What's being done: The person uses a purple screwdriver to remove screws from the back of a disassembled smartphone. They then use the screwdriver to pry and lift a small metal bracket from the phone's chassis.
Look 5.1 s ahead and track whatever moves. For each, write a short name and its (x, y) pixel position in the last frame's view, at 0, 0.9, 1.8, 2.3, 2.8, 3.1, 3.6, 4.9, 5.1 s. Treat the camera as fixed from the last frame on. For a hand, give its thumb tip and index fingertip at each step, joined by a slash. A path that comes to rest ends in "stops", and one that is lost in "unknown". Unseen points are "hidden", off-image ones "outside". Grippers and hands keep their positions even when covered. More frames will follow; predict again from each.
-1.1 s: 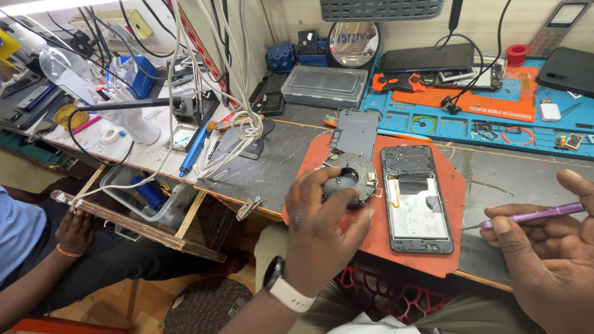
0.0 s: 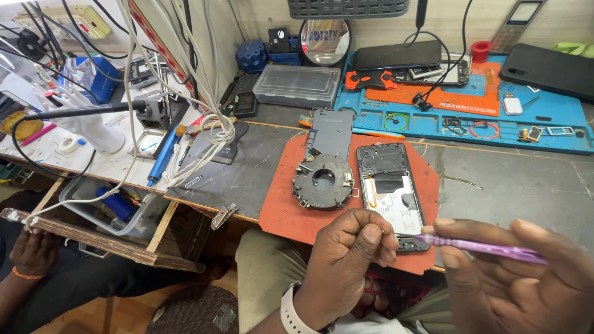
purple screwdriver: (478, 247) (461, 247) (462, 245) (440, 235) (422, 228) (413, 227) (417, 239) (423, 227) (420, 226)
left hand: (374, 229)/(388, 234) (380, 227)/(391, 232) (378, 227)/(392, 227) (357, 234)/(361, 226) (355, 234)/(359, 225) (357, 236)/(359, 225) (370, 245)/(371, 238) (368, 246)/(369, 229) (368, 246)/(370, 229)
right hand: (457, 249)/(526, 222) (439, 250)/(502, 226) (444, 244)/(509, 220) (433, 243)/(458, 209) (414, 234)/(433, 204) (407, 239)/(423, 206) (417, 250)/(432, 221) (419, 237)/(438, 205) (415, 235)/(434, 204)

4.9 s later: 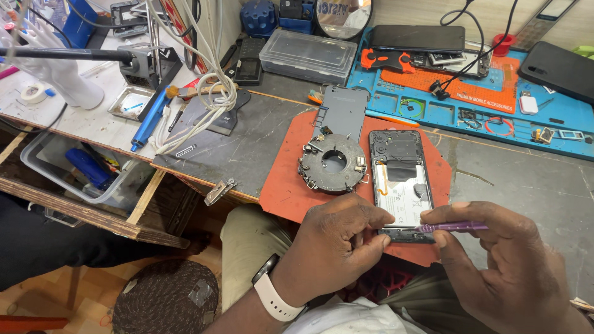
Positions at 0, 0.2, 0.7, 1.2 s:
purple screwdriver: (447, 226) (446, 225) (441, 225) (421, 224)
right hand: (440, 237)/(470, 205) (438, 234)/(467, 204) (431, 237)/(458, 201) (426, 230)/(418, 189)

